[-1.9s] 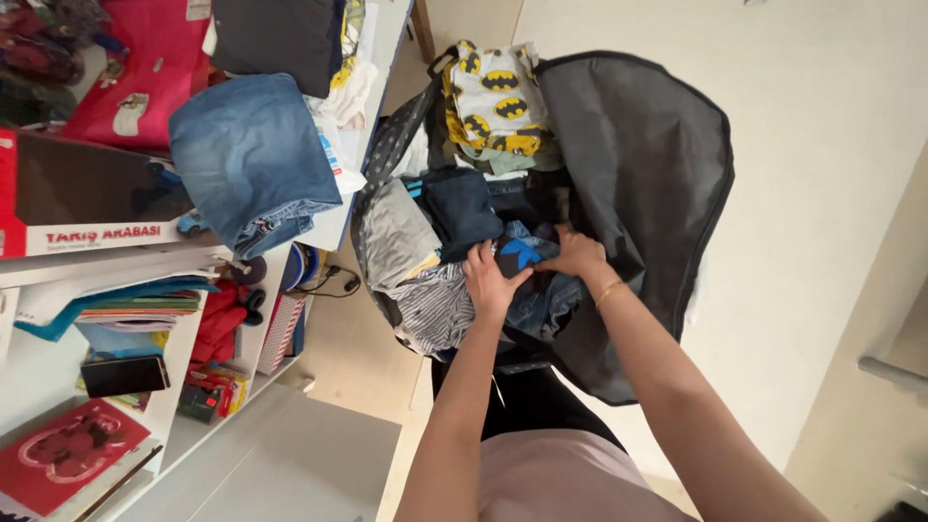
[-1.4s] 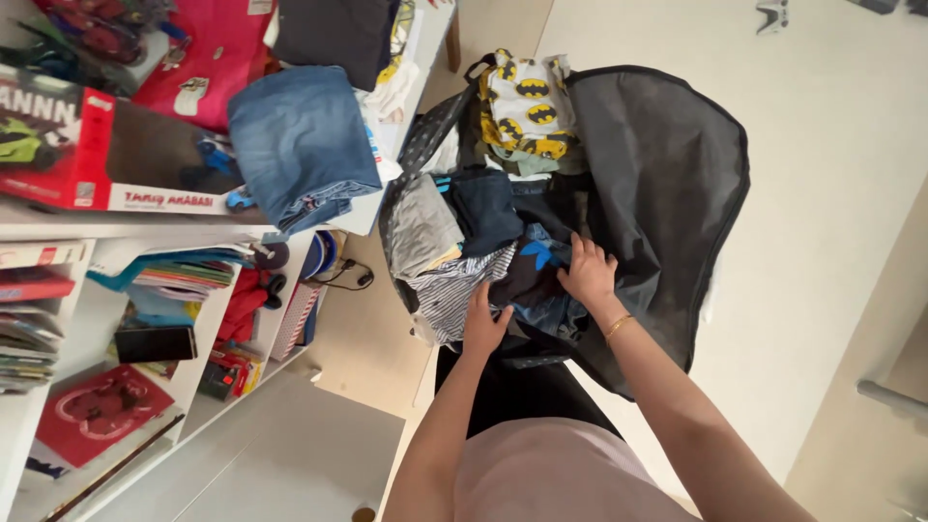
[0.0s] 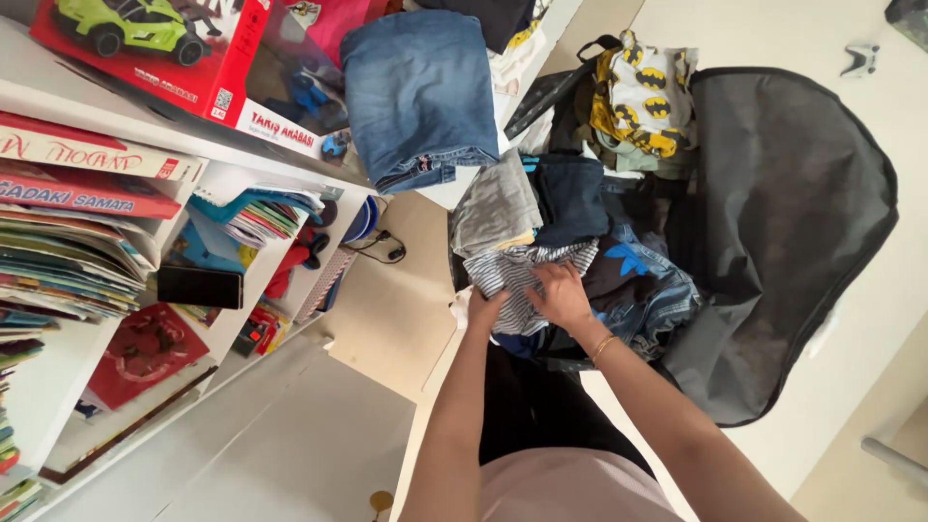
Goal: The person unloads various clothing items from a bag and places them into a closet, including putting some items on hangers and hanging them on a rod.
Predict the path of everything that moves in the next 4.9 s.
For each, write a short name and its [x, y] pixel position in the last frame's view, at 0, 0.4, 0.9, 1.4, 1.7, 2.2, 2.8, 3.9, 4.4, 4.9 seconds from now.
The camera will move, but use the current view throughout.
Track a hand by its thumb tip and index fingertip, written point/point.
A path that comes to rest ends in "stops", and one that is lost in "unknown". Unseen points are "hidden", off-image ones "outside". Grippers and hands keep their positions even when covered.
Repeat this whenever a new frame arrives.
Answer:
striped collared shirt: [519, 283] [539, 283] [543, 284] [622, 276] [708, 297] [679, 339] outside outside outside outside
left hand: [512, 291]/[483, 281] [561, 324]/[551, 291] [526, 287]/[502, 278] [665, 333]/[660, 292] [659, 297]/[660, 279] [612, 330]/[619, 315] outside outside outside outside
right hand: [528, 291]/[531, 272] [565, 286]/[569, 276] [567, 278]/[569, 270] [645, 286]/[657, 270] [747, 307]/[741, 294] [758, 340]/[722, 302] outside outside outside outside

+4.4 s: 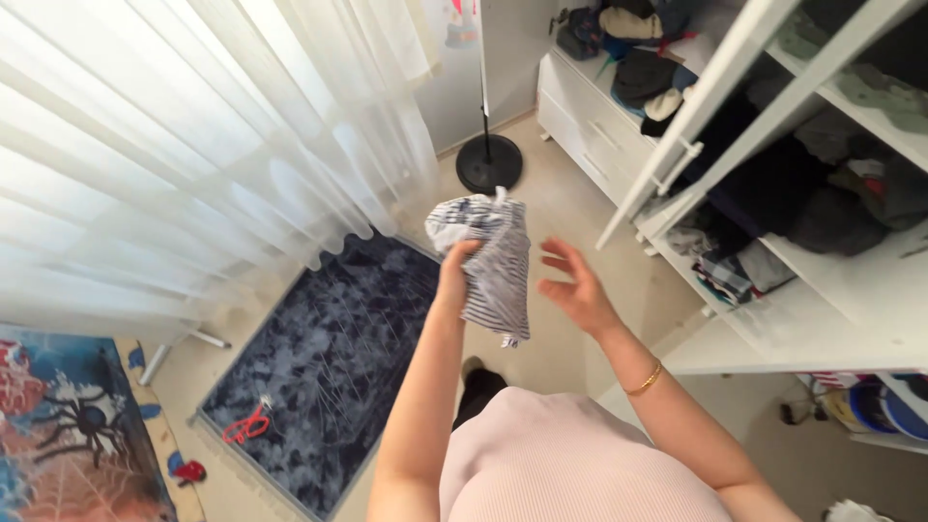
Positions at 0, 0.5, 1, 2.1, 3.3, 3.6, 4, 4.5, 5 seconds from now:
striped collared shirt: [490, 261] [424, 152] [455, 44] outside [604, 194] [640, 341] outside outside outside
striped shorts: hidden [491, 154] [533, 55] outside [624, 76] [702, 260] [794, 430] hidden hidden
left hand: [475, 241]/[480, 237] [391, 102]/[405, 122] outside outside [593, 74]/[602, 135] [682, 240]/[676, 303] [812, 409]/[784, 470] outside outside
right hand: [535, 286]/[551, 239] [519, 116]/[530, 117] [557, 14]/[561, 16] outside [605, 127]/[639, 183] [654, 365]/[635, 379] outside outside outside

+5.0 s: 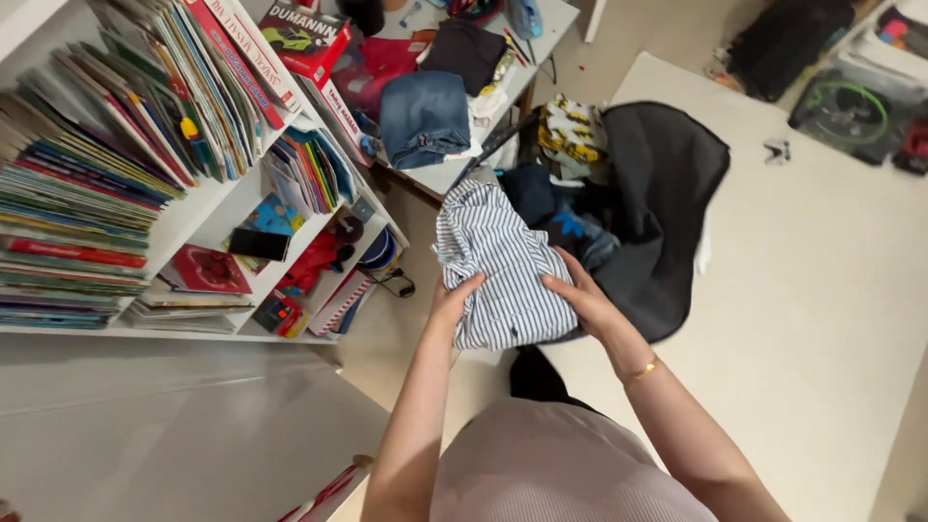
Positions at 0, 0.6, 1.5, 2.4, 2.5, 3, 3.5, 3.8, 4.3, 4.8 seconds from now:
striped collared shirt: [502, 270] [434, 93] [430, 123] stops
folded gray clothes stack: [476, 207] [476, 207] [483, 189] [474, 211] [474, 210] [509, 212] [529, 203] [526, 194] [515, 175] [504, 174]
left hand: [494, 276]/[467, 258] [402, 57]/[369, 42] [472, 155]/[475, 134] [493, 203]/[481, 187] [495, 204]/[481, 188] [480, 215]/[462, 207] [500, 198]/[490, 202] [487, 214]/[478, 220] [458, 250]/[451, 255] [447, 270]/[440, 273]
right hand: [545, 277]/[556, 247] [443, 58]/[470, 30] [572, 165]/[574, 163] [475, 176]/[509, 168] [477, 185]/[509, 173] [522, 184]/[543, 180] [545, 178]/[569, 176] [543, 174]/[572, 167] [531, 170]/[560, 147] [527, 179]/[554, 158]

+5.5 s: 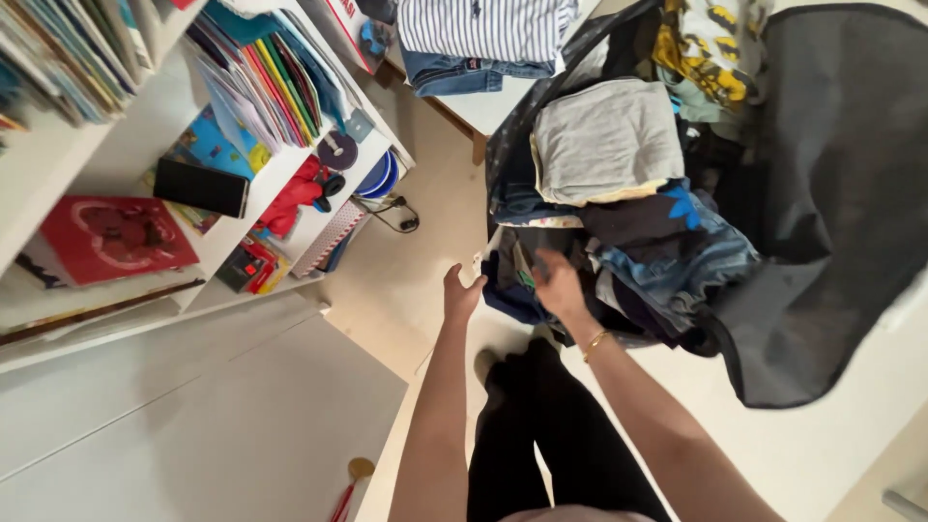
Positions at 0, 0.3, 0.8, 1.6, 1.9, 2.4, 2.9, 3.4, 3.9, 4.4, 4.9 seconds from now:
white buttoned shirt: [473, 268] [473, 268] [498, 237] [506, 228] [620, 169] [662, 70] [657, 100] [707, 79] [866, 315] outside outside
bundle of navy and gray clothes: [512, 278] [505, 274] [516, 262] [559, 220] [709, 126] [773, 113] [784, 136] [801, 168] hidden hidden hidden
left hand: [487, 277]/[460, 266] [506, 256]/[456, 250] [517, 267]/[501, 261] [578, 287]/[555, 257] [729, 254]/[728, 207] [791, 115]/[781, 65] [718, 112]/[706, 90] [761, 71]/[743, 58] outside unknown
right hand: [534, 271]/[537, 254] [510, 261]/[514, 243] [509, 256]/[520, 243] [563, 242]/[571, 222] [667, 194]/[647, 198] [754, 91]/[722, 107] [800, 92]/[759, 110] [870, 89]/[887, 54] outside outside unknown

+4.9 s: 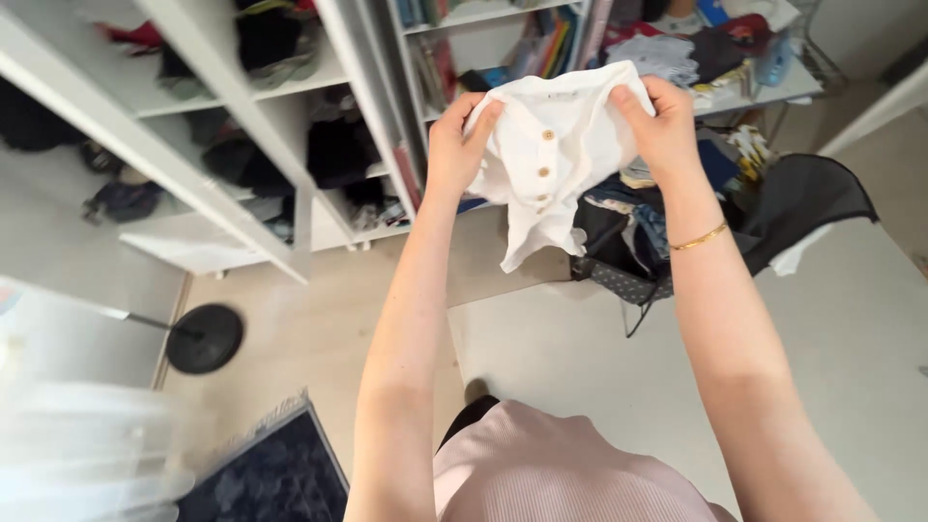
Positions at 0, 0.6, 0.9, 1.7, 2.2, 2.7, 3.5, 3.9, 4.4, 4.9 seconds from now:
white buttoned shirt: [554, 160] [255, 312] [67, 376] outside outside outside outside outside outside outside
left hand: [497, 110]/[492, 107] [134, 263]/[121, 255] outside outside outside outside outside outside outside outside
right hand: [618, 93]/[621, 103] [287, 193]/[296, 186] [84, 255]/[102, 250] outside outside outside outside outside outside outside

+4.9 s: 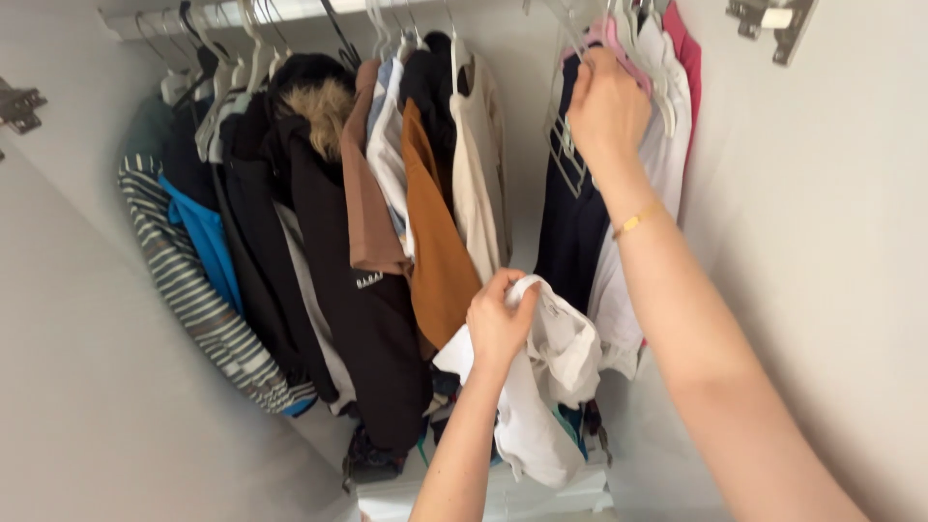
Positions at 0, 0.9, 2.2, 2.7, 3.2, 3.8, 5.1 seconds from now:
white buttoned shirt: [539, 370] outside [502, 501] [491, 514] [534, 387] [540, 352] outside
clear plastic hanger: [573, 36] [543, 509] [596, 444] [568, 269] [562, 21] [555, 33] hidden
left hand: [533, 287]/[524, 284] [445, 398]/[441, 386] [458, 380]/[455, 369] [490, 384]/[485, 372] [521, 298]/[519, 292] [522, 277]/[518, 272] outside
right hand: [588, 71]/[589, 66] outside outside [602, 338]/[612, 323] [581, 55]/[578, 36] [549, 175]/[577, 156] outside

